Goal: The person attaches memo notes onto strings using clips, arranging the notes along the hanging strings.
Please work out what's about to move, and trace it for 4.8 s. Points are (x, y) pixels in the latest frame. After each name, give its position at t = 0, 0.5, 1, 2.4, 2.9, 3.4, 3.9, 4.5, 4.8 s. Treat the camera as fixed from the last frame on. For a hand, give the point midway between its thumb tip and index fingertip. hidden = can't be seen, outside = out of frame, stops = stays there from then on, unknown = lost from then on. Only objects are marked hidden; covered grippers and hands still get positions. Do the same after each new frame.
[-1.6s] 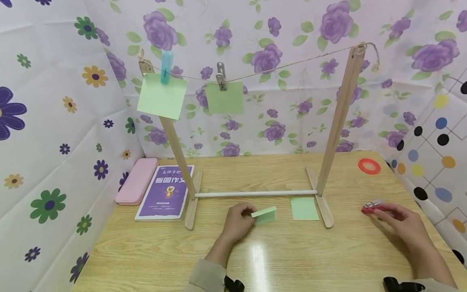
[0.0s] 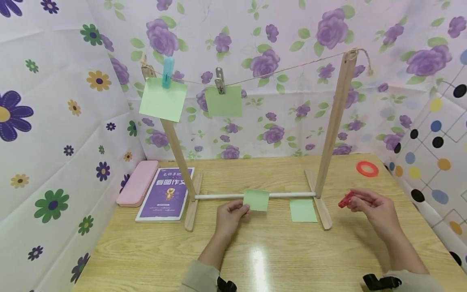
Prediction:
green memo note: (256, 200) (260, 186) (264, 167) (271, 129) (272, 122) (272, 117) (272, 113) (272, 110) (270, 107)
red clothespin: (347, 200) (337, 185) (330, 169) (313, 110) (300, 82) (278, 61) (279, 66) (276, 71) (275, 72)
left hand: (246, 202) (248, 189) (251, 173) (257, 139) (256, 132) (257, 128) (257, 125) (257, 121) (256, 118)
right hand: (345, 193) (336, 180) (331, 168) (317, 106) (304, 76) (278, 52) (278, 55) (273, 62) (272, 62)

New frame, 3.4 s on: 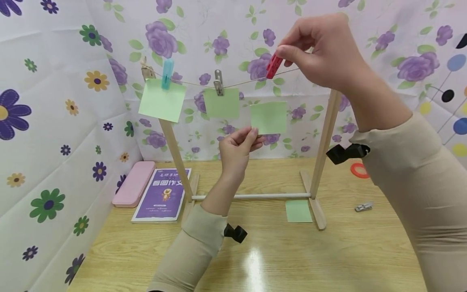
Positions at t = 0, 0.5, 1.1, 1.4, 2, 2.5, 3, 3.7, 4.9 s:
green memo note: (269, 118) (270, 114) (270, 111) (269, 108) (265, 101) (266, 101) (266, 102) (267, 102) (270, 98)
red clothespin: (275, 64) (277, 69) (274, 73) (273, 75) (271, 78) (270, 78) (269, 76) (268, 77) (267, 80)
left hand: (254, 130) (254, 126) (254, 123) (253, 119) (250, 116) (251, 116) (251, 116) (252, 116) (255, 124)
right hand: (275, 56) (275, 59) (270, 65) (269, 65) (266, 70) (264, 71) (263, 74) (262, 72) (302, 106)

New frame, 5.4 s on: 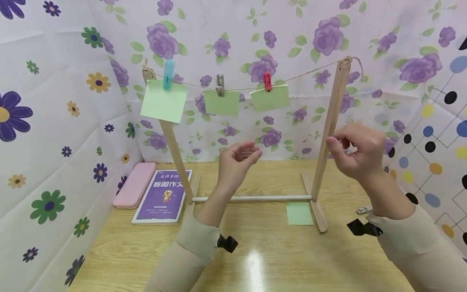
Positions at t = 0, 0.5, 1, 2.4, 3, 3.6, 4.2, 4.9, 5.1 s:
silver metal clip: (363, 211) (363, 211) (363, 211) (362, 209) (361, 209) (357, 209) (355, 204) (358, 195) (358, 194)
left hand: (255, 148) (240, 185) (232, 202) (276, 206) (285, 208) (284, 217) (279, 224) (277, 218) (277, 214)
right hand: (327, 141) (349, 164) (357, 185) (362, 203) (361, 206) (359, 207) (356, 200) (361, 193) (361, 193)

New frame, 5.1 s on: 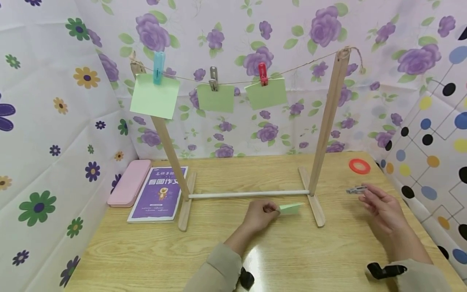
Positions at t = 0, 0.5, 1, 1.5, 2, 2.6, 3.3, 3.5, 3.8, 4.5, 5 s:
green memo note: (290, 208) (286, 201) (287, 187) (288, 173) (290, 159) (293, 147) (296, 133) (298, 130) (299, 125) (304, 114) (306, 108)
silver metal clip: (356, 190) (359, 186) (361, 179) (364, 165) (372, 152) (366, 135) (366, 110) (364, 101) (356, 81) (327, 51) (320, 52)
left hand: (275, 210) (273, 203) (273, 191) (274, 178) (275, 167) (277, 155) (279, 144) (280, 141) (280, 137) (285, 128) (285, 121)
right hand: (358, 187) (361, 181) (361, 175) (366, 160) (374, 146) (370, 126) (372, 99) (370, 90) (362, 71) (330, 35) (316, 35)

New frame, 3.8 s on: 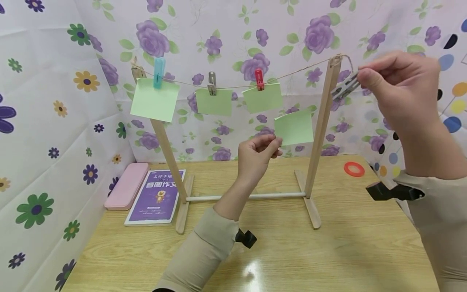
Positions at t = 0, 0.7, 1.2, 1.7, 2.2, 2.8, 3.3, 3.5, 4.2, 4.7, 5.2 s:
green memo note: (294, 128) (299, 118) (300, 111) (303, 103) (304, 100) (304, 97) (304, 95) (304, 95) (307, 94) (308, 95) (314, 93)
silver metal clip: (347, 86) (320, 58) (313, 59) (310, 65) (311, 66) (310, 67) (309, 69) (309, 69) (309, 69) (308, 68) (304, 67)
left hand: (277, 140) (281, 131) (281, 124) (283, 117) (284, 114) (285, 112) (285, 111) (285, 111) (287, 110) (289, 111) (293, 113)
right hand: (352, 77) (322, 43) (310, 43) (306, 51) (307, 51) (307, 53) (305, 57) (305, 56) (304, 59) (302, 61) (309, 46)

